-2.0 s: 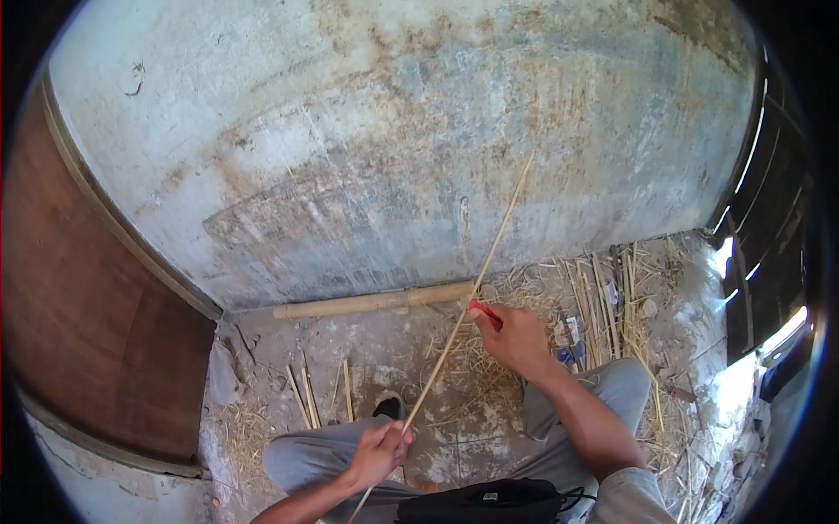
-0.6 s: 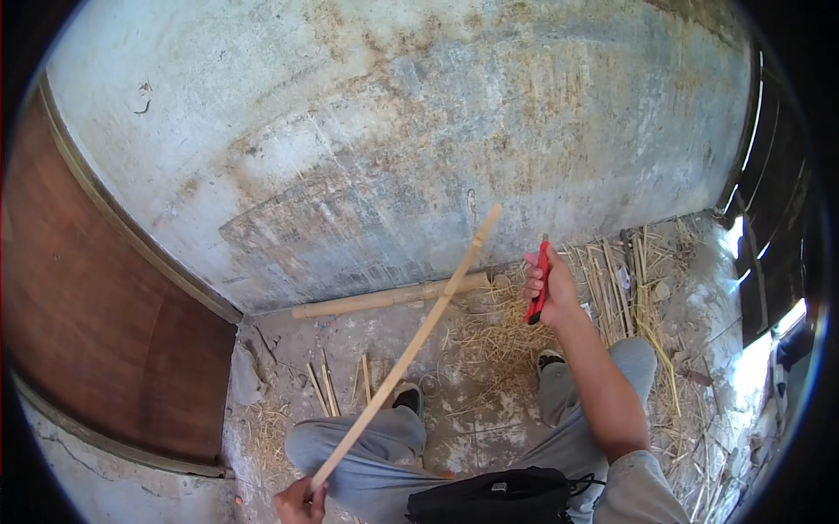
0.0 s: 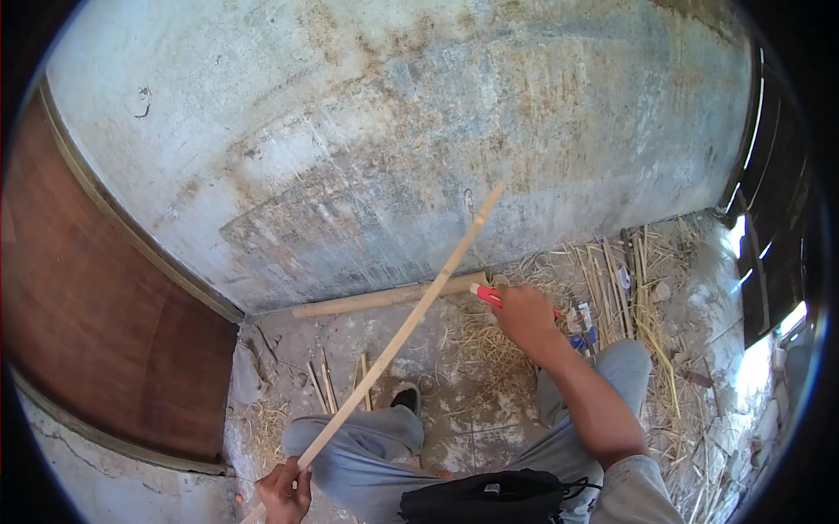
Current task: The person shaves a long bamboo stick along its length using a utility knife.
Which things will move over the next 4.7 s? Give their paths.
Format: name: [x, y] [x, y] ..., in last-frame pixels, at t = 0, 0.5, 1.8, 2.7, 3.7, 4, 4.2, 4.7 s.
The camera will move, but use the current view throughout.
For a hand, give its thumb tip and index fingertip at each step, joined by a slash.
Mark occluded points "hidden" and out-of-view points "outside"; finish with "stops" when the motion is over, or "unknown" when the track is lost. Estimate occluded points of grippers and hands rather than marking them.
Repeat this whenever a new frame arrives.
long thin bamboo strip: [387, 356] [351, 359] [444, 156] [504, 187] [498, 254] [479, 270] [463, 287] [452, 307]
red utility knife: [493, 297] [487, 292] [475, 302] [523, 266] [523, 266] [498, 288] [481, 307] [497, 290]
left hand: [307, 467]/[300, 466] [281, 458]/[271, 445] [422, 378]/[410, 347] [414, 321]/[414, 326] [354, 406]/[352, 404] [391, 397]/[377, 365] [422, 362]/[410, 331] [412, 375]/[427, 365]
right hand: [492, 309]/[505, 303] [475, 304]/[485, 287] [460, 298]/[464, 291] [498, 258]/[502, 230] [486, 264]/[484, 264] [462, 289]/[465, 291] [446, 306]/[452, 309] [472, 286]/[466, 293]

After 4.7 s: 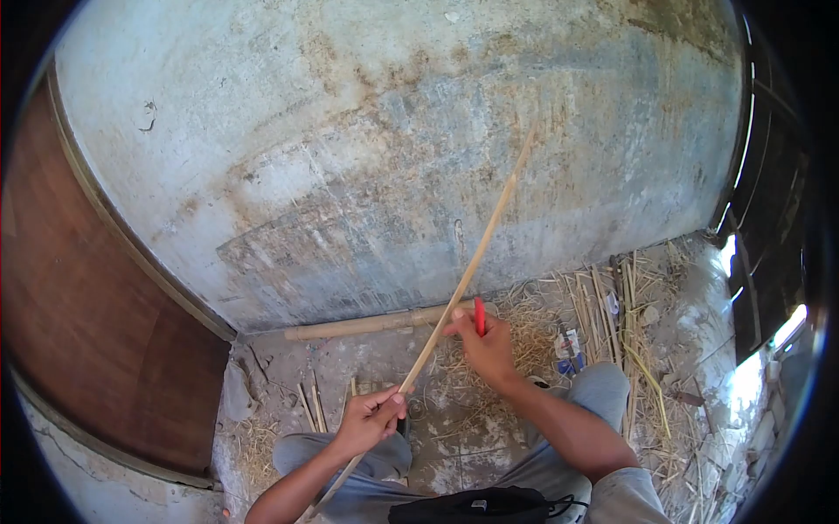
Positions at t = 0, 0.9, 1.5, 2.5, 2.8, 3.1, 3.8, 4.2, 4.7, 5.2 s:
long thin bamboo strip: [437, 334] [429, 343] [422, 358] [418, 371] [420, 364] [417, 365] [426, 354] stops
red utility knife: [480, 318] [471, 335] [464, 343] [461, 341] [466, 331] [462, 335] [470, 328] [459, 340] [466, 329] [463, 330]
left hand: [398, 397]/[412, 389] [387, 438]/[385, 423] [369, 465]/[377, 459] [364, 464]/[379, 464] [372, 468]/[367, 450] [378, 473]/[375, 458] [383, 455]/[393, 451] [384, 441]/[404, 445] [394, 397]/[419, 416] [413, 366]/[431, 375]
right hand: [455, 314]/[451, 321] [442, 326]/[440, 328] [439, 332]/[435, 338] [433, 333]/[431, 338] [436, 320]/[435, 328] [432, 326]/[429, 325] [436, 325]/[440, 325] [428, 336]/[430, 337] [434, 325]/[439, 326] [438, 328]/[438, 323]

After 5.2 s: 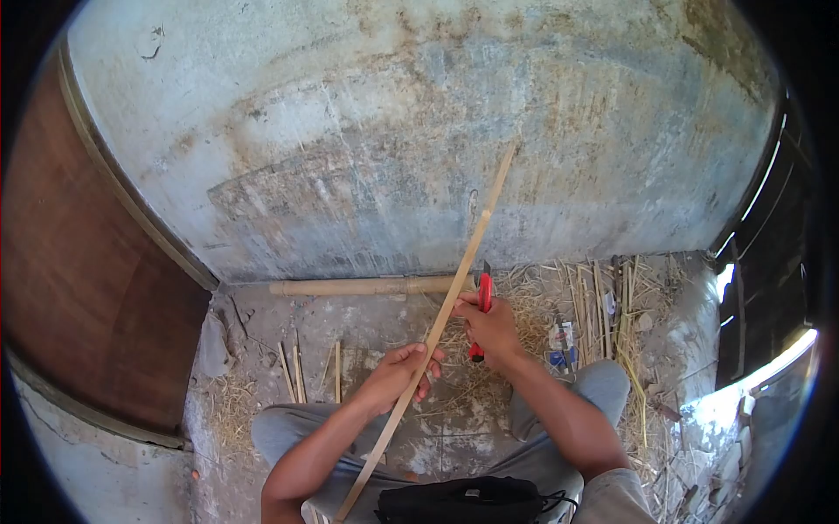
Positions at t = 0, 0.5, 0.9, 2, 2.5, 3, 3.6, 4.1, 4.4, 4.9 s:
long thin bamboo strip: [435, 335] [429, 342] [435, 347] [435, 349] [440, 343] [417, 342] [417, 354] [413, 356] [421, 365] [440, 354]
red utility knife: [482, 310] [479, 313] [482, 315] [484, 313] [478, 317] [458, 323] [446, 339] [443, 342] [475, 307] [509, 281]
left hand: [424, 345]/[441, 356] [431, 366]/[418, 347] [434, 367]/[426, 351] [435, 373]/[426, 347] [433, 356]/[438, 360] [410, 345]/[422, 356] [411, 351]/[421, 365] [406, 354]/[416, 370] [413, 368]/[419, 387] [419, 370]/[426, 391]
right hand: [457, 305]/[455, 300] [453, 305]/[449, 304] [457, 304]/[454, 304] [455, 304]/[455, 302] [445, 312]/[450, 320] [449, 324]/[454, 309] [440, 341]/[441, 332] [433, 345]/[439, 337] [466, 309]/[469, 302] [503, 278]/[511, 274]

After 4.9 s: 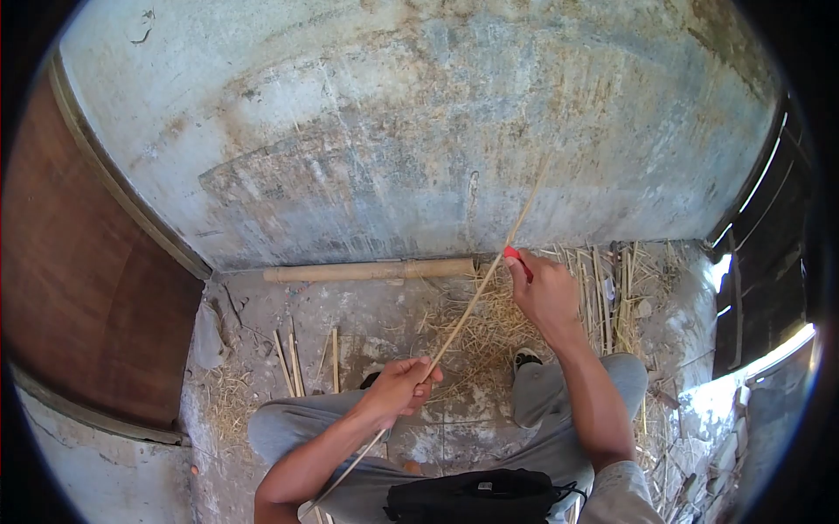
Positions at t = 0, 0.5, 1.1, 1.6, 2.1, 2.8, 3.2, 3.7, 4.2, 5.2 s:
long thin bamboo strip: [448, 341] [438, 346] [424, 341] [426, 339] [440, 345] [441, 362] [428, 357] [427, 339] [429, 343] [433, 355]
red utility knife: [519, 263] [538, 255] [462, 326] [463, 323] [493, 288] [555, 246] [488, 294] [458, 333] [458, 332] [519, 264]
left hand: [426, 358]/[434, 380] [421, 363]/[431, 385] [432, 346]/[440, 349] [431, 348]/[434, 343] [439, 370]/[438, 363] [432, 382]/[431, 377] [428, 353]/[440, 365] [418, 339]/[428, 355] [423, 346]/[429, 366] [425, 355]/[433, 376]
right hand: [514, 260]/[521, 256] [534, 251]/[534, 251] [453, 327]/[456, 316] [455, 325]/[458, 314] [485, 285]/[489, 275] [553, 242]/[557, 246] [479, 294]/[478, 289] [449, 334]/[450, 323] [449, 334]/[452, 324] [514, 264]/[511, 261]

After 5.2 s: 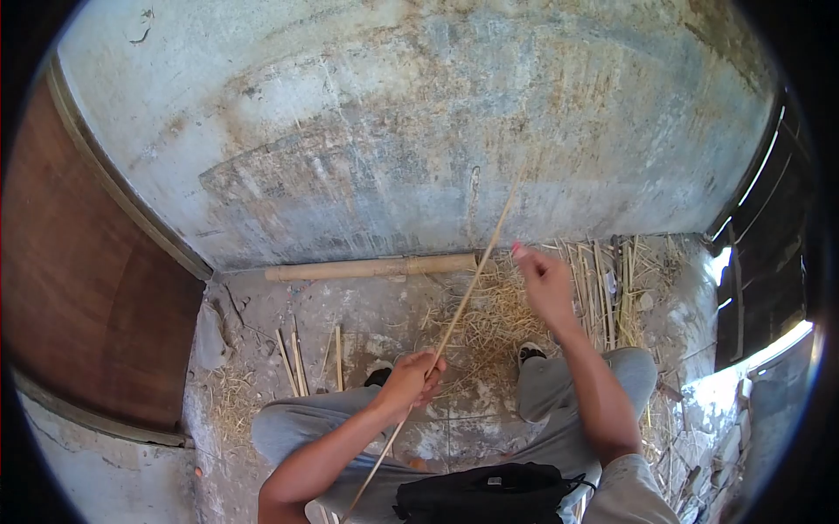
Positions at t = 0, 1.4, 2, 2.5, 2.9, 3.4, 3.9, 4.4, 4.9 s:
long thin bamboo strip: [440, 348] [442, 329] [453, 342] [462, 341] [439, 340] [448, 340] [456, 337] [462, 337] [454, 329]
red utility knife: [524, 255] [475, 306] [511, 266] [543, 246] [501, 286] [486, 310] [501, 301] [501, 307] [475, 328]
left hand: [432, 348]/[441, 369] [433, 339]/[437, 358] [440, 356]/[441, 378] [438, 367]/[438, 391] [432, 340]/[436, 360] [440, 338]/[446, 359] [454, 343]/[460, 365] [465, 363]/[447, 382] [455, 358]/[442, 379]
right hand: [519, 256]/[516, 253] [465, 311]/[471, 299] [503, 267]/[506, 261] [541, 243]/[543, 247] [482, 285]/[482, 291] [461, 307]/[462, 317] [479, 293]/[474, 303] [477, 295]/[475, 300] [468, 333]/[478, 332]

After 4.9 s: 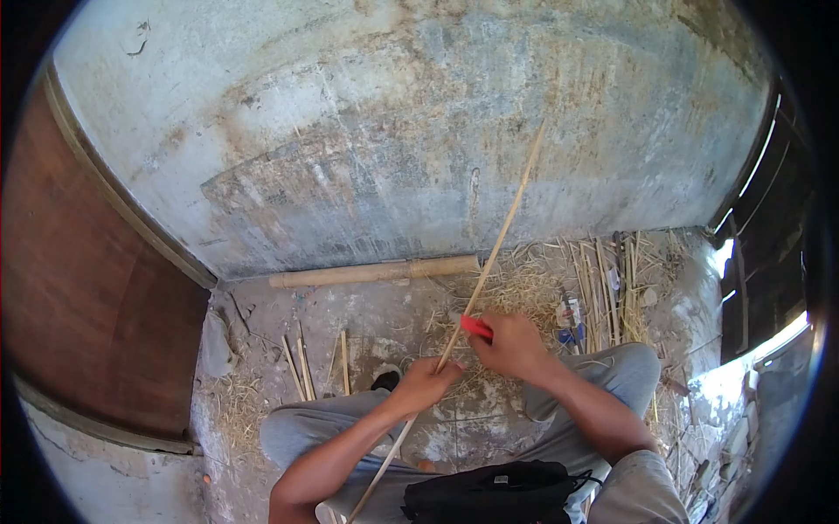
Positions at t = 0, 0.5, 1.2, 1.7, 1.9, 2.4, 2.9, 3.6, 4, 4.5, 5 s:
long thin bamboo strip: [458, 330] [462, 328] [467, 329] [485, 342] [481, 338] [458, 322] [457, 320] [480, 309] [466, 313] [477, 312] [469, 314]
red utility knife: [478, 329] [487, 332] [502, 306] [564, 246] [570, 240] [473, 349] [465, 354] [533, 273] [486, 331] [510, 301] [507, 290]
left hand: [459, 359]/[447, 380] [462, 364]/[450, 383] [464, 378]/[449, 398] [462, 398]/[442, 414] [463, 394]/[445, 413] [453, 370]/[442, 392] [450, 368]/[443, 390] [459, 387]/[439, 409] [457, 383]/[438, 399] [460, 393]/[437, 408] [453, 391]/[432, 404]
right hand: [471, 334]/[481, 333] [487, 337]/[492, 332] [502, 307]/[507, 310] [563, 254]/[569, 261] [561, 246]/[572, 252] [468, 349]/[468, 335] [460, 364]/[471, 352] [526, 272]/[532, 275] [476, 336]/[477, 328] [500, 302]/[505, 297] [498, 292]/[503, 287]

